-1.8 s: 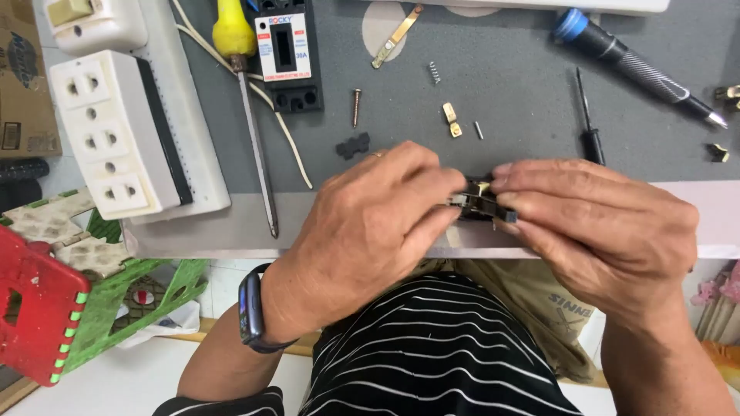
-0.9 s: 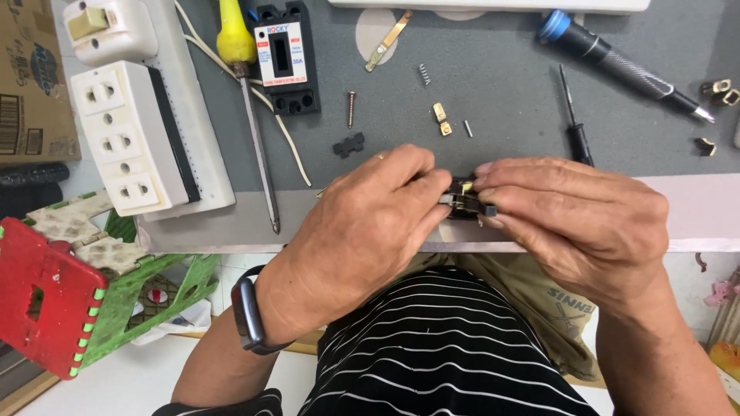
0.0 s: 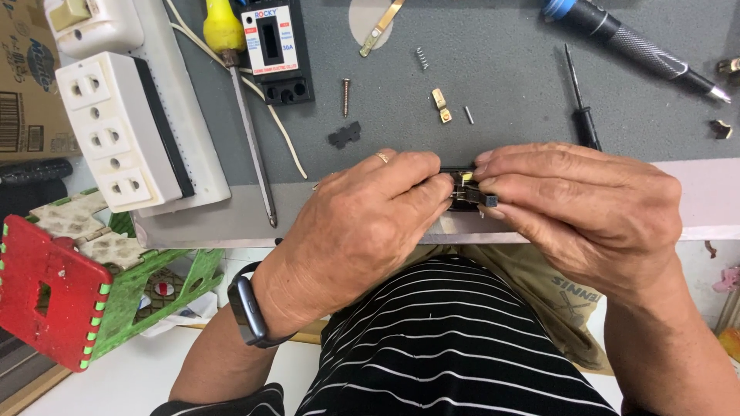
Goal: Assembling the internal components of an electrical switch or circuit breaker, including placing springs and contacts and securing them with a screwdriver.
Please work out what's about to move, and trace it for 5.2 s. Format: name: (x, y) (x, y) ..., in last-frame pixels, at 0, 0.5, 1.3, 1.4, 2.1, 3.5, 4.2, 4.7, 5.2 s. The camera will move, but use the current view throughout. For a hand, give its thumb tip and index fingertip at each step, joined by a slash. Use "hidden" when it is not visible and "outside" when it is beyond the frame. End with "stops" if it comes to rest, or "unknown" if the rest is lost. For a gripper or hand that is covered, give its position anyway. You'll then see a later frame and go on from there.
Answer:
left hand: (446, 185)/(437, 187) (444, 181)/(427, 203) (421, 186)/(419, 204) (429, 188)/(421, 205) (438, 208)/(442, 187) (448, 196)/(424, 207) (438, 198)/(422, 204) (442, 201)/(422, 201) (441, 196)/(415, 207)

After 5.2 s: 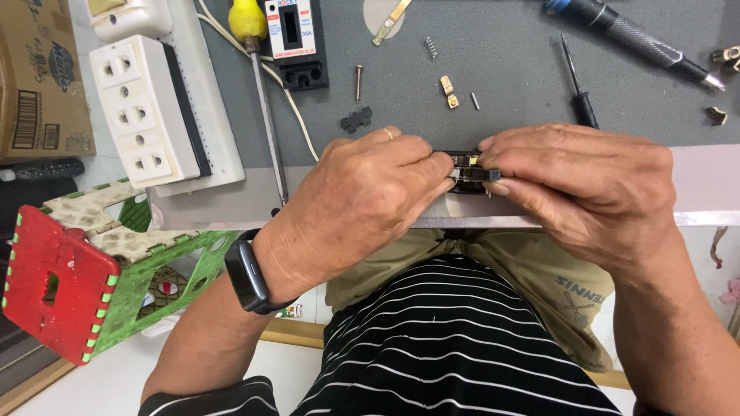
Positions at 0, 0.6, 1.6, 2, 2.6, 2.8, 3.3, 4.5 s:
open black circuit breaker base with lever mechanism: (466, 172) (467, 173) (483, 174) (478, 171) stops
left hand: (447, 172)/(422, 183) (449, 174)/(432, 174) (448, 166)/(448, 188) (462, 185)/(434, 182) (461, 189)/(466, 167) (461, 182)/(469, 163) (459, 177)/(467, 154) (453, 181)/(460, 157)

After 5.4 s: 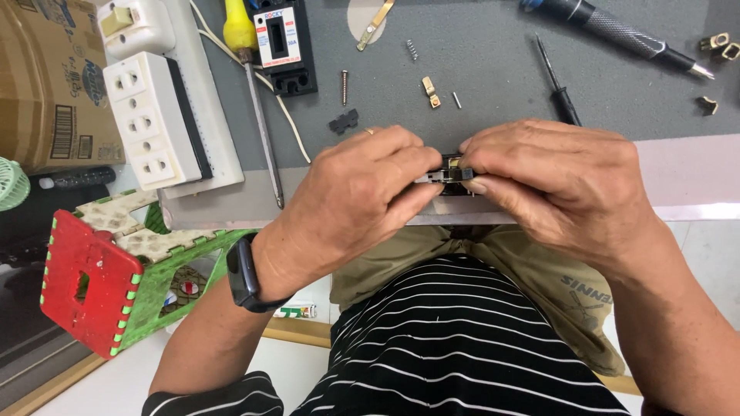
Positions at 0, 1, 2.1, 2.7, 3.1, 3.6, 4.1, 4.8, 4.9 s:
open black circuit breaker base with lever mechanism: (451, 174) (453, 176) (454, 176) (454, 176) (449, 177) (448, 182) (440, 183) (452, 191) (453, 191)
left hand: (434, 186)/(434, 162) (436, 181)/(424, 176) (436, 186)/(428, 179) (440, 183)/(437, 170) (430, 188)/(433, 155) (426, 177)/(444, 160) (417, 192)/(423, 163) (437, 193)/(417, 156) (439, 195)/(420, 157)
right hand: (467, 177)/(467, 166) (467, 177)/(465, 168) (467, 177)/(465, 169) (463, 181)/(465, 167) (466, 179)/(468, 165) (462, 184)/(467, 171) (460, 187)/(460, 172) (458, 192)/(462, 179) (459, 192)/(459, 180)

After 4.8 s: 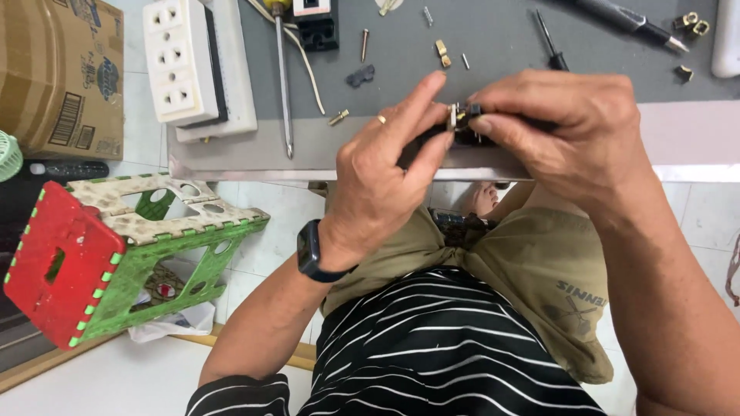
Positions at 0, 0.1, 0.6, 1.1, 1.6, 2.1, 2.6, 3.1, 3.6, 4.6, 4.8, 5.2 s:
open black circuit breaker base with lever mechanism: (462, 124) (464, 125) (474, 146) (487, 149) (494, 131) (485, 125) (474, 128) (475, 124) (473, 126) (481, 144) (480, 143) (486, 138)
left hand: (446, 138)/(435, 80) (449, 139)/(437, 83) (475, 142)/(484, 112) (474, 127)/(485, 106) (475, 139)/(484, 105) (478, 135)/(479, 109) (478, 138)/(482, 106) (478, 132)/(478, 107) (481, 139)/(480, 97) (468, 136)/(473, 115) (469, 133)/(471, 119) (485, 127)/(490, 116)
right hand: (469, 119)/(473, 112) (470, 120)/(469, 115) (476, 118)/(470, 117) (521, 121)/(488, 103) (497, 146)/(518, 114) (496, 117)/(502, 115) (494, 120)/(495, 113) (485, 134)/(485, 107) (493, 134)/(498, 108) (498, 136)/(486, 133) (503, 137)/(488, 135) (499, 124)/(497, 110)

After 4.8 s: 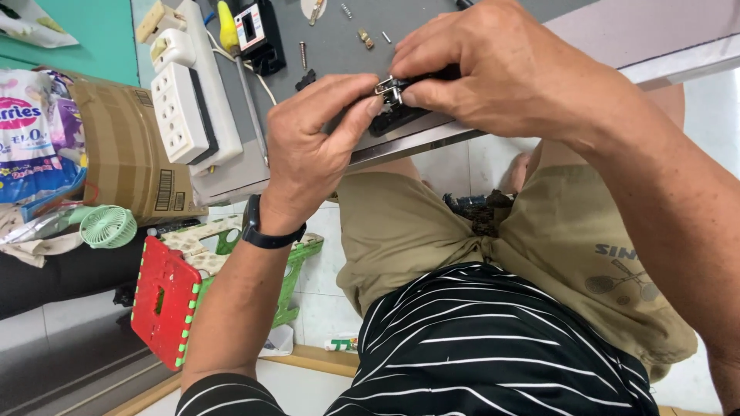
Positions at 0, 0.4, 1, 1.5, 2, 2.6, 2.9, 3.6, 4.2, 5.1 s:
left hand: (376, 98)/(376, 84) (382, 87)/(385, 76) (391, 111)/(379, 56) (389, 102)/(389, 73) (383, 106)/(379, 76) (381, 97)/(380, 97) (375, 95)/(375, 99) (367, 92)/(364, 100) (383, 82)/(380, 77) (369, 72)/(368, 88)
right hand: (411, 92)/(400, 95) (411, 82)/(405, 70) (416, 66)/(407, 59) (408, 66)/(416, 72) (392, 72)/(402, 70) (405, 69)/(413, 92) (403, 68)/(419, 91) (401, 73)/(431, 109) (400, 66)/(421, 105) (434, 46)/(420, 36)

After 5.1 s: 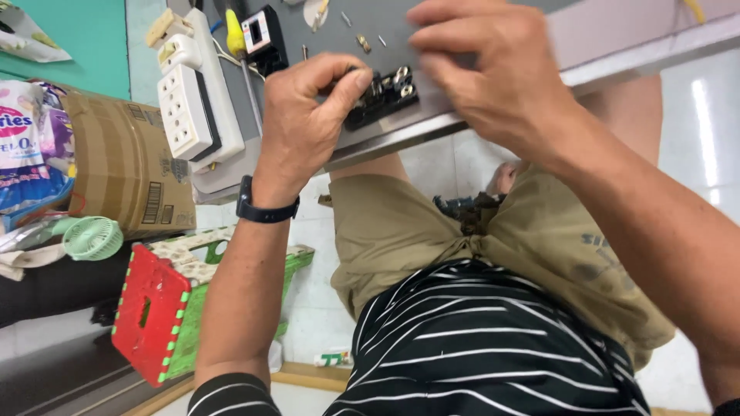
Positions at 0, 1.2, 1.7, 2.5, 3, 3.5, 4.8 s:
open black circuit breaker base with lever mechanism: (383, 97) (344, 88) (338, 92) (339, 95) (342, 95) (343, 94) (335, 100)
small thin black screwdriver: hidden (388, 95) (377, 91) (372, 103) (378, 99) (373, 101) (379, 73)
left hand: (365, 70)/(364, 85) (317, 60)/(318, 89) (308, 61)/(318, 88) (316, 64)/(312, 94) (321, 66)/(318, 90) (323, 62)/(317, 88) (316, 71)/(312, 97)
right hand: (421, 49)/(409, 41) (404, 88)/(401, 97) (400, 86)/(384, 93) (393, 97)/(377, 103) (393, 95)/(385, 100) (392, 98)/(381, 104) (391, 64)/(386, 66)

